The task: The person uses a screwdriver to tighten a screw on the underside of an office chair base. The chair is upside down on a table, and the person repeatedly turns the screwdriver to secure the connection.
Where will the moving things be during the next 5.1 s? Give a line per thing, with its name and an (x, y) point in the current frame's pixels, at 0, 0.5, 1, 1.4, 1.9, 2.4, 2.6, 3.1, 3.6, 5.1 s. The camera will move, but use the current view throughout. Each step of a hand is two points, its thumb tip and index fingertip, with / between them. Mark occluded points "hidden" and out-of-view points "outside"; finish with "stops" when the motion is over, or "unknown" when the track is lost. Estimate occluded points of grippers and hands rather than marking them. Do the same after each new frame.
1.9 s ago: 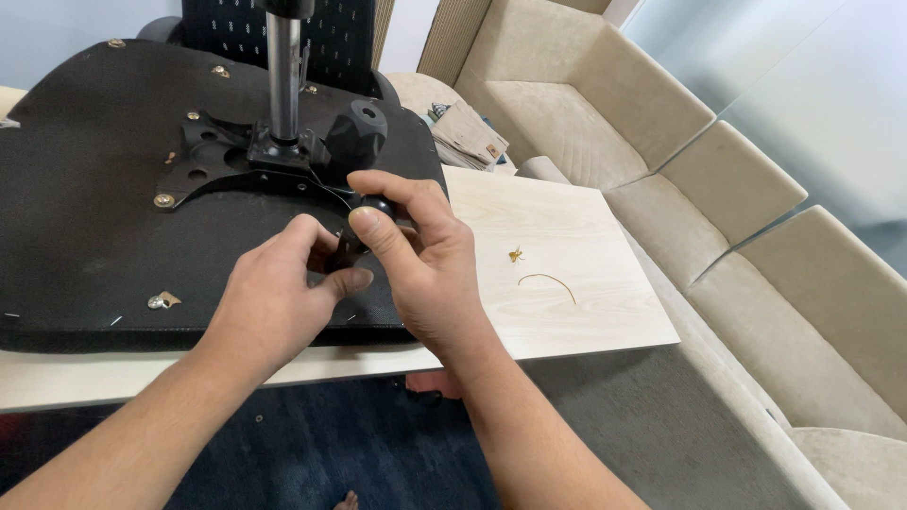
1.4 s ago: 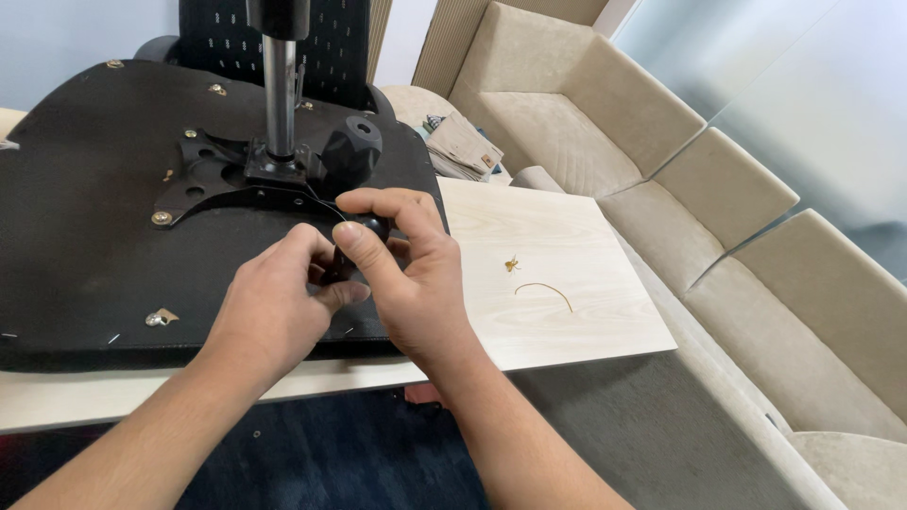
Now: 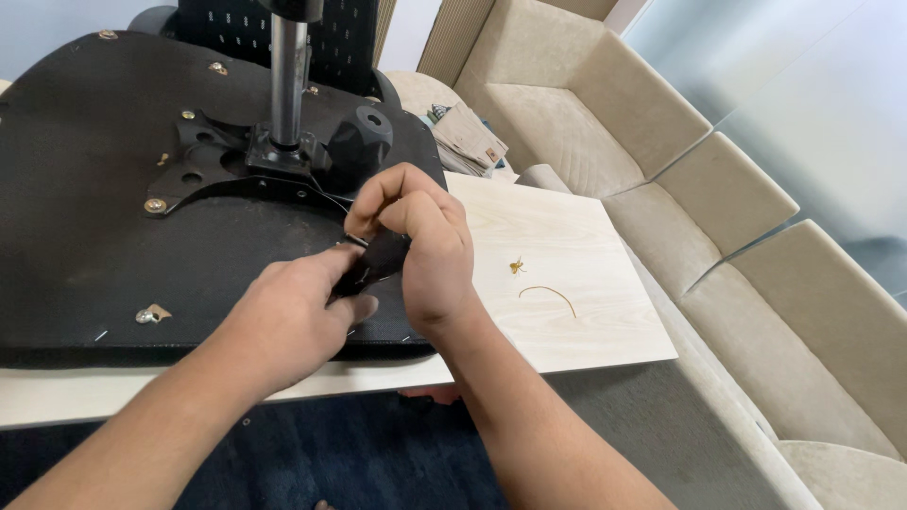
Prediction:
black-handled screwdriver: (368, 265) (327, 237) (320, 248) (343, 246) (350, 250) (342, 255) (341, 262) (341, 264) (342, 240) (357, 241)
left hand: (378, 300)/(367, 271) (335, 273)/(328, 242) (337, 282)/(330, 251) (357, 283)/(346, 256) (359, 282)/(354, 254) (353, 293)/(339, 262) (365, 294)/(336, 271) (350, 293)/(332, 271) (359, 293)/(323, 268) (375, 284)/(352, 262)
right hand: (392, 208)/(363, 212) (345, 213)/(336, 181) (328, 215)/(311, 185) (369, 206)/(347, 184) (374, 220)/(366, 192) (371, 230)/(357, 199) (354, 236)/(351, 203) (336, 248)/(346, 207) (343, 219)/(349, 177) (369, 211)/(368, 178)

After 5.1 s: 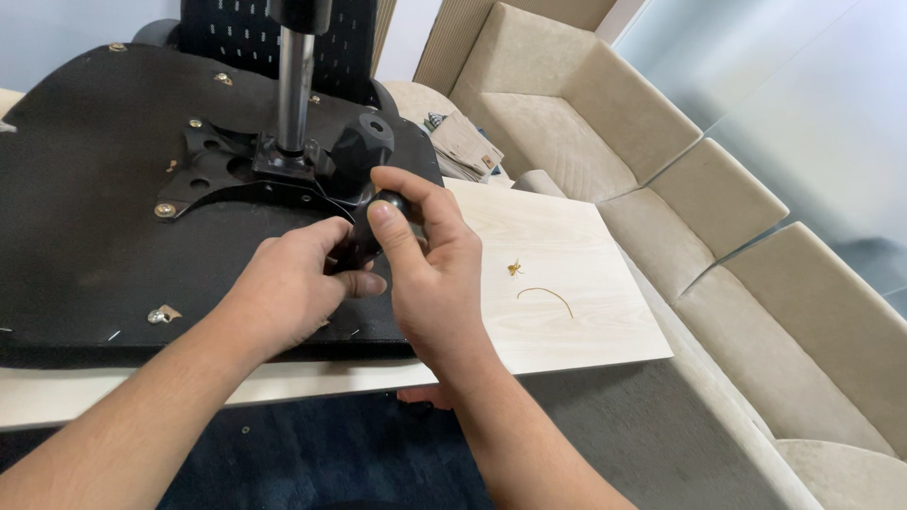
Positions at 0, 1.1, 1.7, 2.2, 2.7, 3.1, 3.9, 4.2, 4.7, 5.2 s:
left hand: (380, 281)/(358, 260) (372, 279)/(373, 257) (355, 273)/(359, 252) (363, 271)/(349, 263) (372, 266)/(354, 248) (369, 273)/(361, 244) (374, 268)/(364, 247) (368, 286)/(350, 256) (381, 278)/(353, 260) (364, 275)/(348, 249)
right hand: (377, 208)/(376, 178) (405, 202)/(403, 172) (386, 206)/(373, 174) (377, 215)/(371, 185) (364, 213)/(364, 179) (363, 211)/(358, 180) (384, 212)/(377, 180) (374, 223)/(371, 193) (372, 224)/(370, 190) (397, 212)/(380, 182)

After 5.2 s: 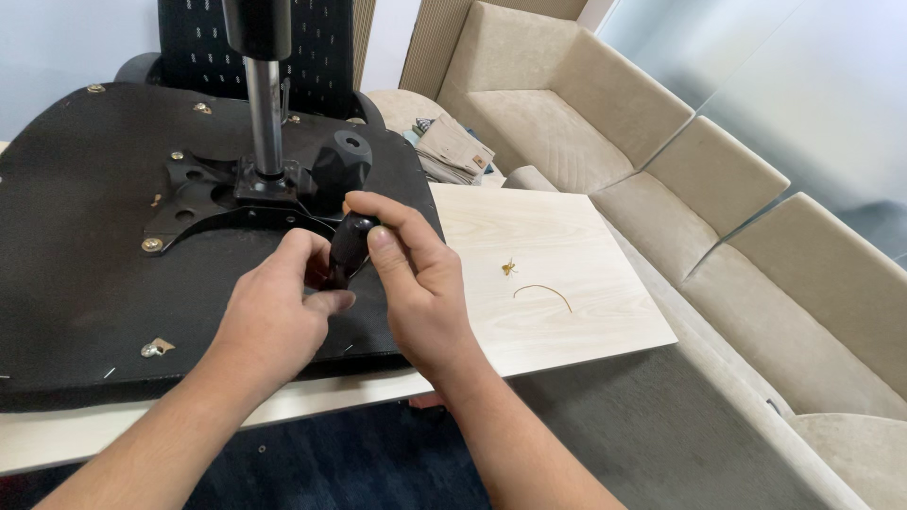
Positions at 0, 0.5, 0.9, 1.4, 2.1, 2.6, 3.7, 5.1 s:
black-handled screwdriver: (347, 252) (342, 255) (327, 276) (339, 269) (332, 264) (341, 256) (346, 250) (347, 247)
left hand: (349, 296)/(332, 271) (341, 291)/(344, 276) (355, 307)/(339, 280) (357, 309)/(335, 295) (355, 298)/(331, 284) (363, 293)/(335, 282) (362, 283)/(345, 261) (357, 297)/(319, 282)
right hand: (371, 232)/(351, 203) (364, 238)/(354, 198) (323, 264)/(313, 231) (322, 271)/(323, 219) (334, 268)/(331, 218) (348, 252)/(346, 204) (354, 239)/(347, 196) (347, 228)/(346, 192)

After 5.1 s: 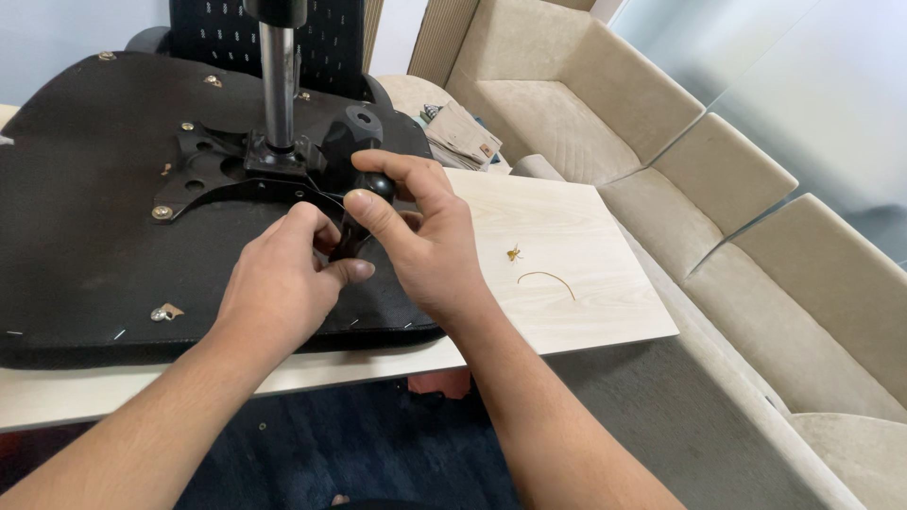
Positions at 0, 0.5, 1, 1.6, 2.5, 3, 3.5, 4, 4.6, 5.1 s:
black-handled screwdriver: (357, 221) (345, 229) (353, 231) (359, 234) (350, 220) (343, 225) (344, 222) (355, 227) (341, 233) (358, 233)
left hand: (365, 272)/(327, 257) (370, 277)/(334, 259) (374, 278)/(338, 264) (373, 283)/(331, 269) (363, 266)/(332, 259) (355, 269)/(332, 254) (352, 266)/(329, 248) (358, 269)/(334, 254) (362, 277)/(334, 261) (371, 279)/(344, 266)
right hand: (358, 200)/(358, 164) (347, 213)/(343, 169) (353, 217)/(353, 178) (355, 218)/(354, 186) (354, 209)/(350, 167) (336, 220)/(346, 173) (337, 219)/(347, 171) (344, 217)/(354, 177) (337, 224)/(343, 184) (357, 215)/(359, 182)

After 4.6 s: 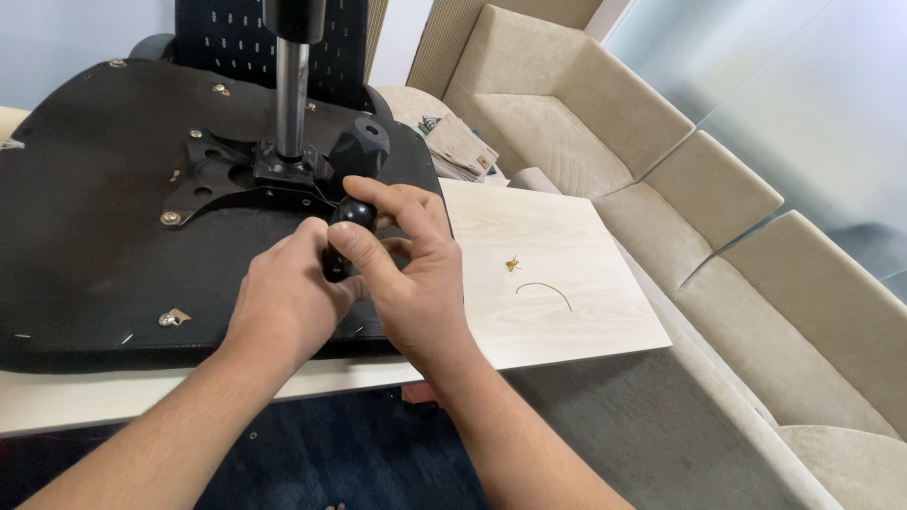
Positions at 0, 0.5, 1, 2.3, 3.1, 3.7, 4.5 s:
black-handled screwdriver: (343, 239) (360, 239) (359, 227) (353, 241) (352, 232) (356, 231) (359, 236)
left hand: (362, 283)/(334, 266) (371, 285)/(345, 272) (370, 276)/(352, 258) (366, 290)/(323, 278) (349, 274)/(343, 254) (359, 268)/(351, 253) (377, 284)/(341, 269)
right hand: (341, 231)/(348, 191) (362, 222)/(364, 189) (374, 203)/(367, 170) (355, 222)/(353, 195) (370, 217)/(363, 181) (383, 203)/(371, 179) (362, 210)/(367, 184)

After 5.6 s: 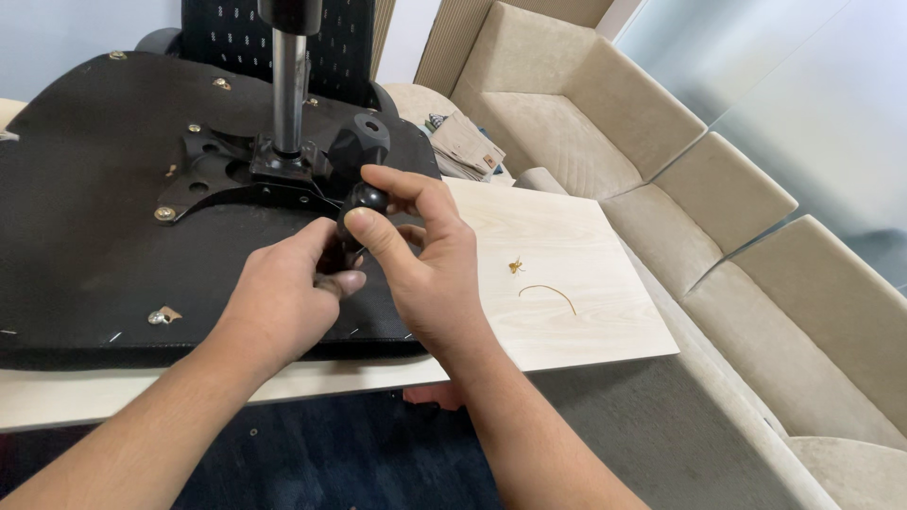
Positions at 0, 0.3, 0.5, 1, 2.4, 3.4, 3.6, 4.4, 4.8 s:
left hand: (360, 274)/(350, 259) (365, 274)/(350, 256) (351, 273)/(347, 253) (364, 269)/(354, 250) (377, 283)/(341, 265) (373, 279)/(342, 265) (381, 275)/(347, 262) (370, 273)/(348, 253) (368, 271)/(354, 252)
right hand: (360, 216)/(365, 181) (371, 212)/(364, 182) (376, 208)/(368, 177) (382, 207)/(375, 172) (369, 217)/(368, 187) (365, 216)/(368, 180) (368, 214)/(367, 182) (376, 205)/(370, 173) (383, 206)/(373, 168)

